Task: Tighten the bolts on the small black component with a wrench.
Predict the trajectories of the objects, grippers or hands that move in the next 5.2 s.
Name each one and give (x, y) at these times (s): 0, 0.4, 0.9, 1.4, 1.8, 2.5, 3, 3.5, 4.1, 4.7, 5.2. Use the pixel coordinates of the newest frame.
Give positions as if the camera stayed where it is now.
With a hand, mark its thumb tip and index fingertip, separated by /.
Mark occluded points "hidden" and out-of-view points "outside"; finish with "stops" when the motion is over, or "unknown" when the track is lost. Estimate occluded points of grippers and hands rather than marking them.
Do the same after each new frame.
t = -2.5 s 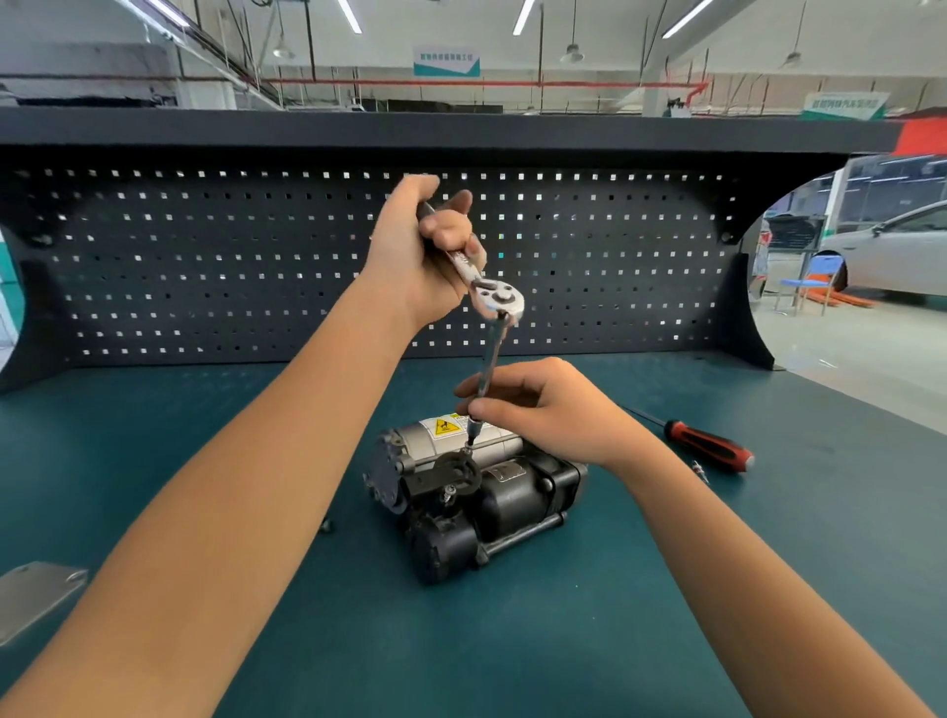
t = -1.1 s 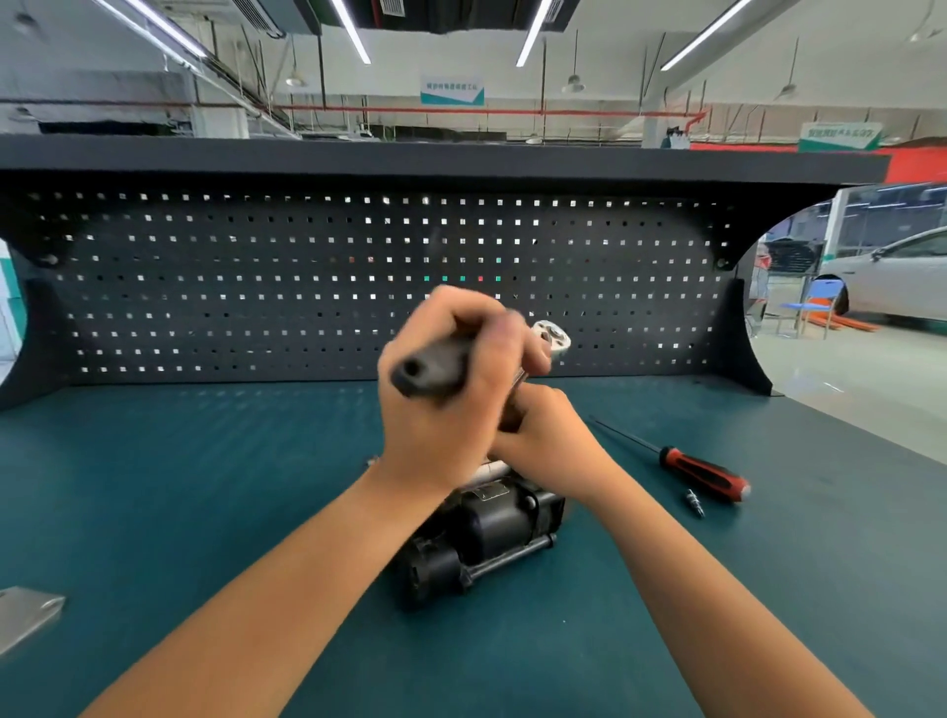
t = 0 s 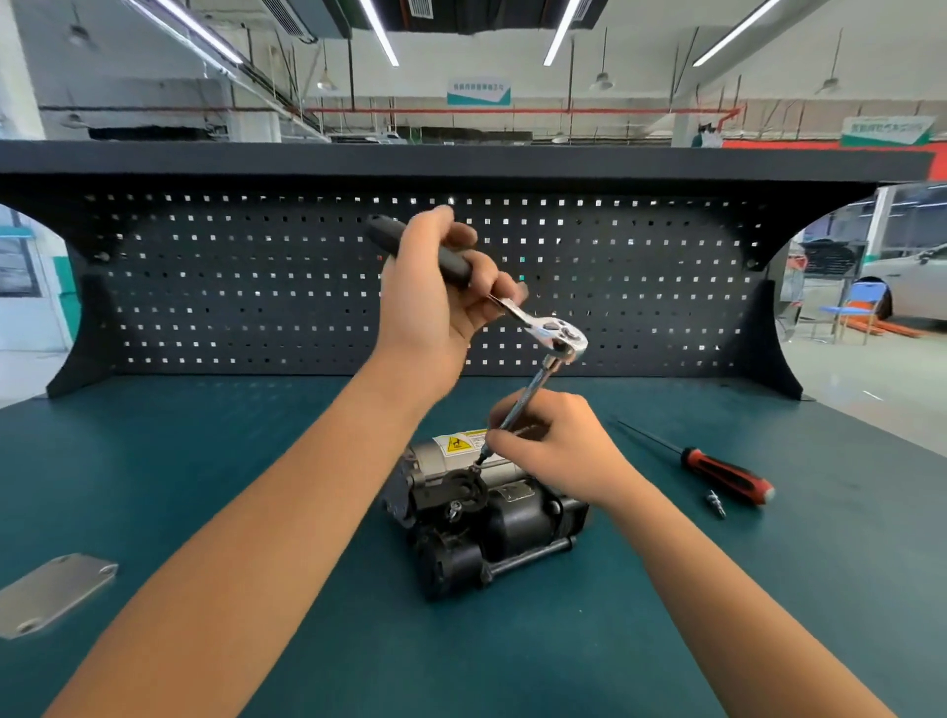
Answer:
ratchet wrench with black handle and extension bar: (546, 330) (508, 314) (526, 314) (493, 315) (569, 335) (526, 332) (558, 342) (579, 339) (516, 324) (511, 317) (505, 316)
left hand: (455, 212)/(474, 244) (478, 227)/(497, 242) (464, 239)/(477, 277) (472, 226)/(491, 232) (536, 278)/(537, 304) (494, 221)/(512, 236) (503, 251)/(509, 299) (533, 219)/(544, 248) (465, 219)/(487, 221) (442, 248)/(448, 271) (460, 286)/(480, 318)
right hand: (487, 437)/(486, 434) (470, 420)/(474, 443) (477, 414)/(478, 430) (469, 431)/(484, 452) (489, 426)/(495, 432) (470, 401)/(460, 388) (490, 380)/(480, 405) (493, 379)/(517, 420) (445, 359)/(440, 396) (458, 358)/(454, 400) (457, 359)/(447, 383)

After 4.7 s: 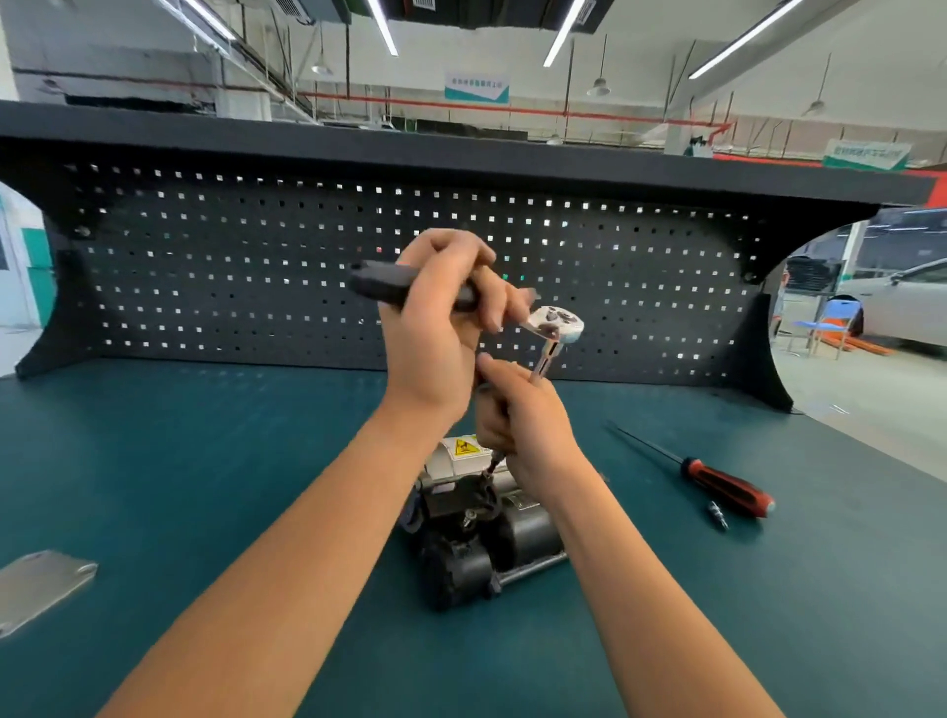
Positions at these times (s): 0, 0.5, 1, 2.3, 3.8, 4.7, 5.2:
ratchet wrench with black handle and extension bar: (542, 320) (534, 319) (518, 312) (555, 333) (508, 315) (544, 333) (531, 318)
left hand: (479, 244)/(484, 268) (498, 285)/(520, 321) (466, 232)/(493, 232) (534, 310)/(536, 348) (451, 222)/(504, 223) (463, 253)/(483, 285) (478, 218)/(501, 226)
right hand: (474, 359)/(474, 404) (473, 361)/(464, 385) (456, 398)/(438, 393) (476, 395)/(459, 403) (473, 409)/(476, 439) (474, 495)/(461, 424) (493, 568)/(486, 438)

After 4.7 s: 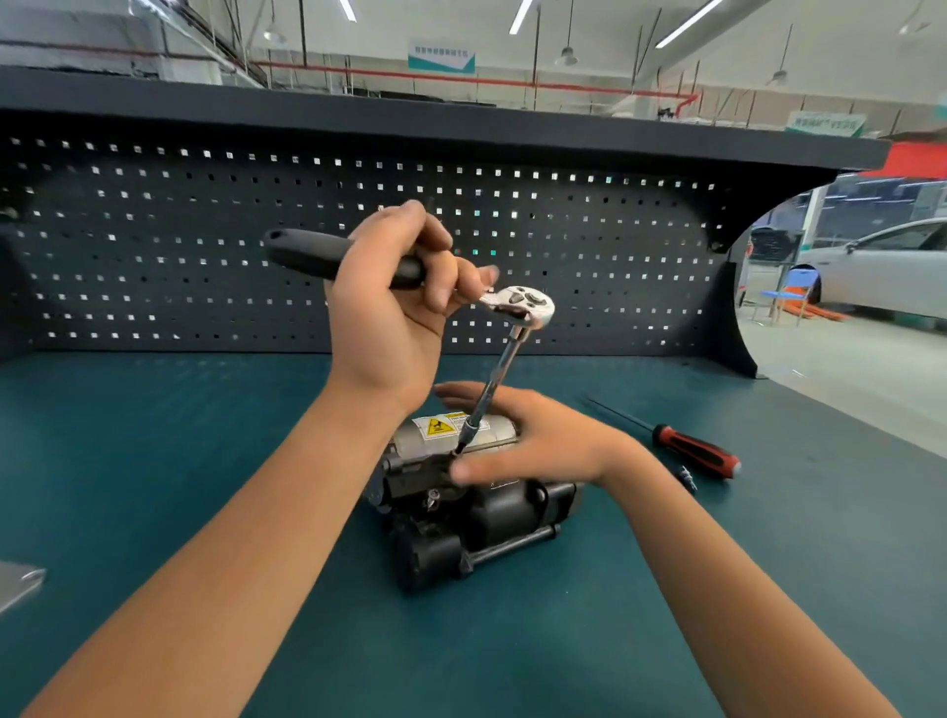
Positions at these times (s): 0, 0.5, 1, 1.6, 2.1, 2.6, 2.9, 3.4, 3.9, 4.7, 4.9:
ratchet wrench with black handle and extension bar: (507, 301) (496, 288) (440, 342) (321, 328) (403, 287) (399, 277) (403, 283) (406, 282) (409, 275) (391, 289) (409, 280)
black and silver compressor with yellow label: (471, 493) (464, 486) (456, 466) (448, 457) stops
left hand: (417, 216)/(441, 251) (436, 182)/(459, 189) (336, 258)/(369, 279) (315, 199)/(331, 223) (302, 204)/(322, 220) (319, 216)/(328, 227) (419, 205)/(425, 222) (350, 261)/(340, 272) (327, 195)/(371, 210) (327, 284)/(373, 297) (346, 233)/(376, 259)
right hand: (445, 472)/(430, 401) (469, 544)/(458, 415) (413, 534)/(444, 409) (402, 513)/(436, 411) (400, 347)/(411, 381) (384, 332)/(411, 369) (369, 336)/(412, 372) (377, 330)/(414, 369) (388, 341)/(416, 378) (379, 337)/(407, 377) (378, 339)/(417, 375)

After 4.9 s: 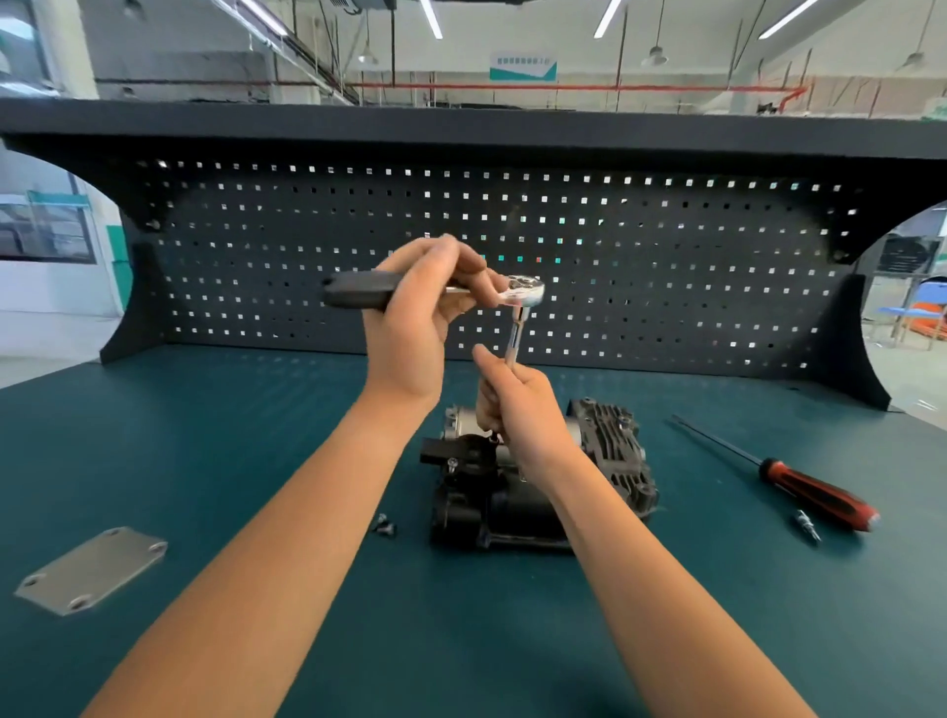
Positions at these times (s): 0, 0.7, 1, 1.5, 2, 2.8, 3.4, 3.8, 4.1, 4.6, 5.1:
ratchet wrench with black handle and extension bar: (509, 292) (520, 297) (560, 328) (510, 297) (544, 301) (518, 294) (509, 309) (495, 305) (483, 302) (463, 302) (477, 295)
left hand: (454, 244)/(483, 271) (442, 199)/(491, 222) (541, 303)/(566, 324) (425, 239)/(468, 267) (505, 204)/(554, 212) (453, 227)/(481, 251) (446, 239)/(460, 255) unknown
right hand: (470, 350)/(509, 389) (477, 360)/(511, 397) (485, 380)/(491, 413) (470, 369)/(504, 408) (483, 371)/(508, 421) (477, 370)/(493, 420) (470, 335)/(470, 391) unknown

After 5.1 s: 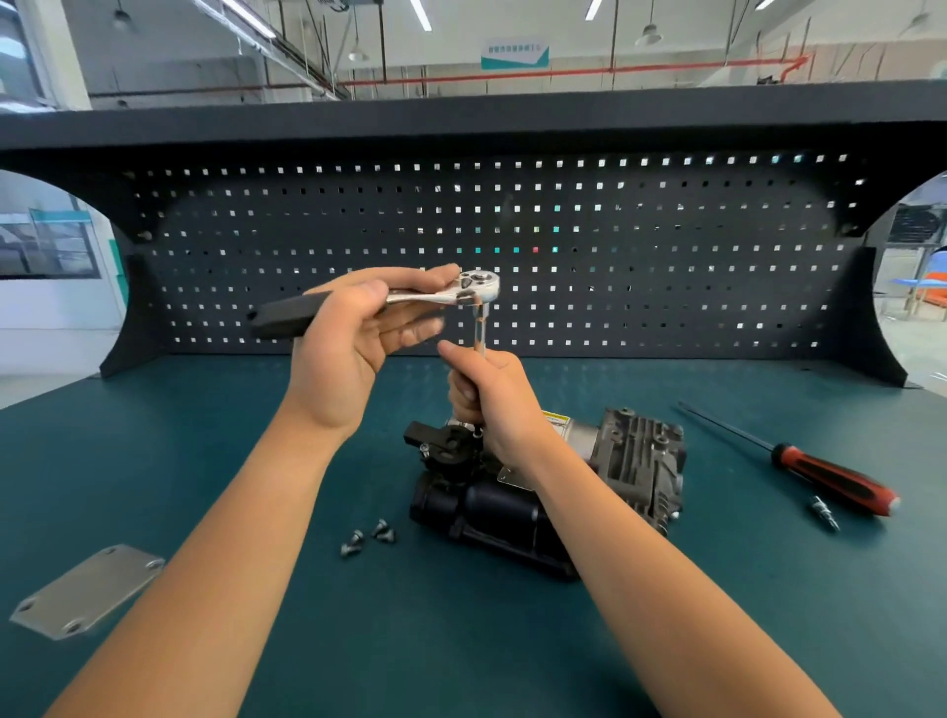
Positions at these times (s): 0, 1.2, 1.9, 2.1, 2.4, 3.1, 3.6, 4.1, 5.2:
ratchet wrench with black handle and extension bar: (463, 290) (386, 279) (375, 287) (366, 287) (377, 284) (384, 288) (390, 294) (413, 303) (388, 294)
left hand: (381, 292)/(449, 292) (247, 224)/(270, 263) (243, 242)/(257, 270) (231, 253)/(253, 277) (243, 240)/(266, 271) (247, 237)/(269, 265) (260, 237)/(279, 264) (279, 236)/(317, 283) (246, 258)/(296, 250)
right hand: (434, 349)/(476, 388) (385, 356)/(422, 380) (375, 366)/(410, 397) (368, 364)/(405, 397) (376, 362)/(411, 394) (422, 417)/(412, 394) (399, 400)/(404, 401) (409, 330)/(428, 383) (380, 340)/(415, 385)

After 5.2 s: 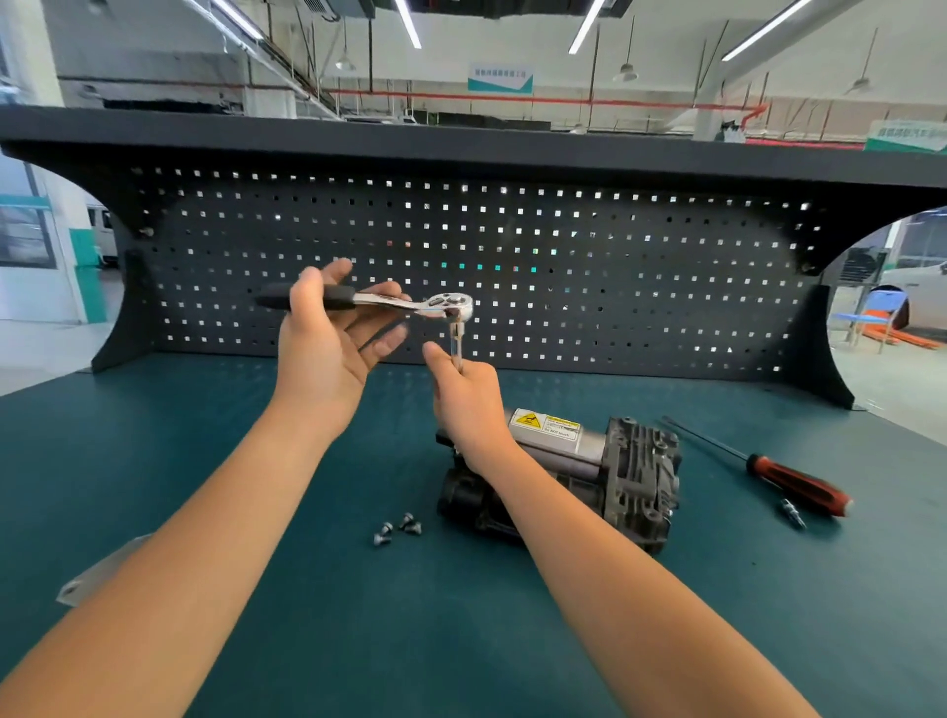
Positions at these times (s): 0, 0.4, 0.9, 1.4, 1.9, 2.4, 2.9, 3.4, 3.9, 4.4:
ratchet wrench with black handle and extension bar: (438, 306) (428, 309) (430, 305) (430, 310) (430, 310) (430, 305) (443, 308) (438, 311) (449, 327) (434, 308)
left hand: (318, 267)/(361, 263) (362, 311)/(383, 305) (341, 281)/(359, 282) (316, 293)/(357, 298) (340, 294)/(373, 311) (330, 283)/(363, 271) (400, 366)/(397, 318) (332, 259)/(360, 273) (408, 379)/(332, 391) (388, 328)/(351, 322)
right hand: (422, 347)/(458, 388) (426, 339)/(436, 389) (450, 380)/(438, 394) (442, 389)/(452, 400) (456, 395)/(450, 390) (437, 399)/(426, 379) (437, 385)/(445, 399) (446, 400)/(445, 394) (440, 398)/(459, 399) (444, 396)/(450, 388)

